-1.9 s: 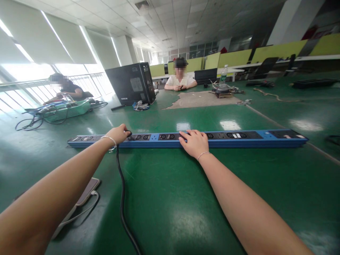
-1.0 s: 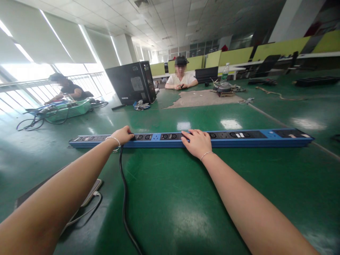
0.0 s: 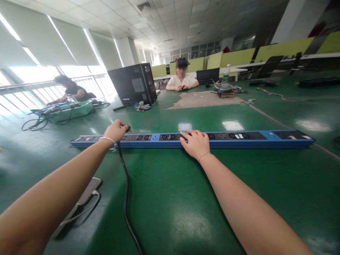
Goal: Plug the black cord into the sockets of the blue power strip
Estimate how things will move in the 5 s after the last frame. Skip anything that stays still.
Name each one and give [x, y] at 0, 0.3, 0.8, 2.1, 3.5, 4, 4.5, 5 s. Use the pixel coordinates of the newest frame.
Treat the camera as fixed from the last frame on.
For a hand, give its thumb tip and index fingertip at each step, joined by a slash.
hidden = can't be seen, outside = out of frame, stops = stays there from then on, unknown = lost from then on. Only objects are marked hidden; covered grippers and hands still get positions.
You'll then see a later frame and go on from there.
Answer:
black power cord with plug: [128, 184] [127, 183] [145, 190] [146, 193] [161, 193] [172, 192] [171, 191] [173, 193]
left hand: [128, 126]/[125, 128] [129, 123]/[127, 123] [155, 132]/[152, 132] [155, 134]/[154, 133] [176, 132]/[174, 132] [179, 131]/[177, 129] [181, 133]/[180, 131] [181, 133]/[180, 131]
right hand: [182, 138]/[181, 133] [182, 138]/[181, 133] [182, 137]/[181, 133] [182, 138]/[183, 133] [191, 145]/[196, 132] stops

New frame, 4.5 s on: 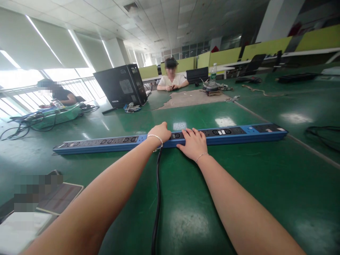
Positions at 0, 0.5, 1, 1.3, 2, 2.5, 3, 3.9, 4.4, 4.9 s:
black power cord with plug: [159, 191] [162, 193] [161, 195] [161, 192] [165, 189] [166, 186] [167, 185] [165, 181] [168, 177] [233, 175]
left hand: [168, 132]/[167, 131] [168, 133]/[168, 131] [170, 134]/[168, 131] [166, 129]/[164, 135] [164, 141]/[162, 134] [164, 142]/[162, 134] [164, 142]/[162, 134] [161, 146]/[161, 136] [161, 146]/[161, 136] [163, 143]/[162, 135]
right hand: [178, 144]/[182, 131] [178, 144]/[182, 131] [178, 144]/[182, 131] [175, 144]/[176, 130] [166, 138]/[166, 131] [166, 138]/[166, 131] [166, 136]/[166, 131] [165, 136]/[168, 133] [170, 130]/[171, 127] [215, 126]/[213, 126]

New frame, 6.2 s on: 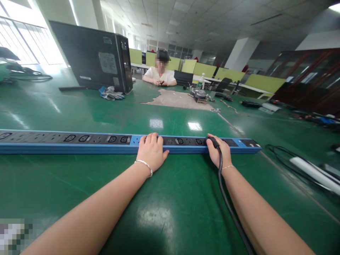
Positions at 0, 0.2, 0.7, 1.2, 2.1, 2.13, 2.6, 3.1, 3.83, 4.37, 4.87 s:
black power cord with plug: [223, 191] [224, 192] [222, 191] [249, 188] [256, 198] [255, 198] [254, 197] [281, 196] [266, 198] [262, 197] [259, 174]
right hand: [209, 141]/[207, 136] [209, 141]/[207, 136] [209, 141]/[208, 136] [240, 134]/[232, 129] [235, 141]/[236, 140] [235, 142]/[235, 140] [234, 142]/[233, 140] [271, 139]/[263, 136] [245, 142]/[243, 141] [245, 144]/[243, 141] unknown

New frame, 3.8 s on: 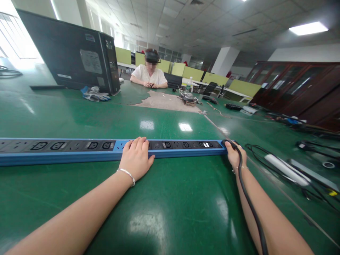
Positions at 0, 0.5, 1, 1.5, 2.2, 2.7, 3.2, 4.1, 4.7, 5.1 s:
black power cord with plug: [245, 193] [242, 193] [239, 171] [237, 153] [237, 155] [238, 156] [234, 166] [231, 173] [227, 174] [226, 174]
left hand: [152, 154]/[149, 142] [153, 154]/[149, 142] [157, 154]/[149, 141] [157, 154]/[151, 140] [154, 153]/[151, 140] [164, 154]/[153, 143] [165, 152]/[155, 143] stops

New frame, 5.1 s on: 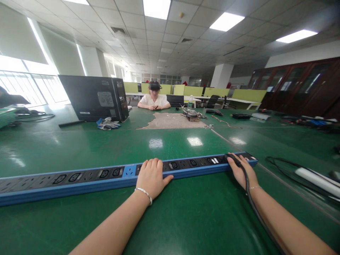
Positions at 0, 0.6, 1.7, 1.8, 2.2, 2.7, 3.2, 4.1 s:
black power cord with plug: [251, 200] [250, 202] [235, 211] [235, 211] [232, 215] [225, 217] [224, 215] [229, 214]
right hand: [229, 159]/[228, 154] [229, 159]/[228, 155] [207, 157]/[205, 152] [208, 157]/[206, 152] [206, 158]/[204, 154] [205, 160]/[204, 154] [204, 161]/[204, 156] [208, 155]/[205, 154]

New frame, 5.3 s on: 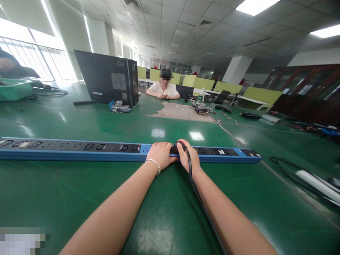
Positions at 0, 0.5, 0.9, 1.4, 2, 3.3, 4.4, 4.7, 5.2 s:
black power cord with plug: [197, 196] [186, 198] [185, 199] [185, 200] [183, 201] [176, 199] [178, 198] [178, 199] [181, 209]
left hand: [176, 157]/[171, 150] [172, 154]/[171, 151] [172, 154]/[171, 151] [172, 155]/[171, 150] [174, 156]/[171, 149] [180, 153]/[181, 148] [179, 151]/[180, 148] stops
right hand: [178, 144]/[177, 142] [174, 146]/[175, 143] [175, 146]/[175, 144] [175, 147]/[177, 144] [176, 152]/[177, 145] [182, 157]/[176, 146] stops

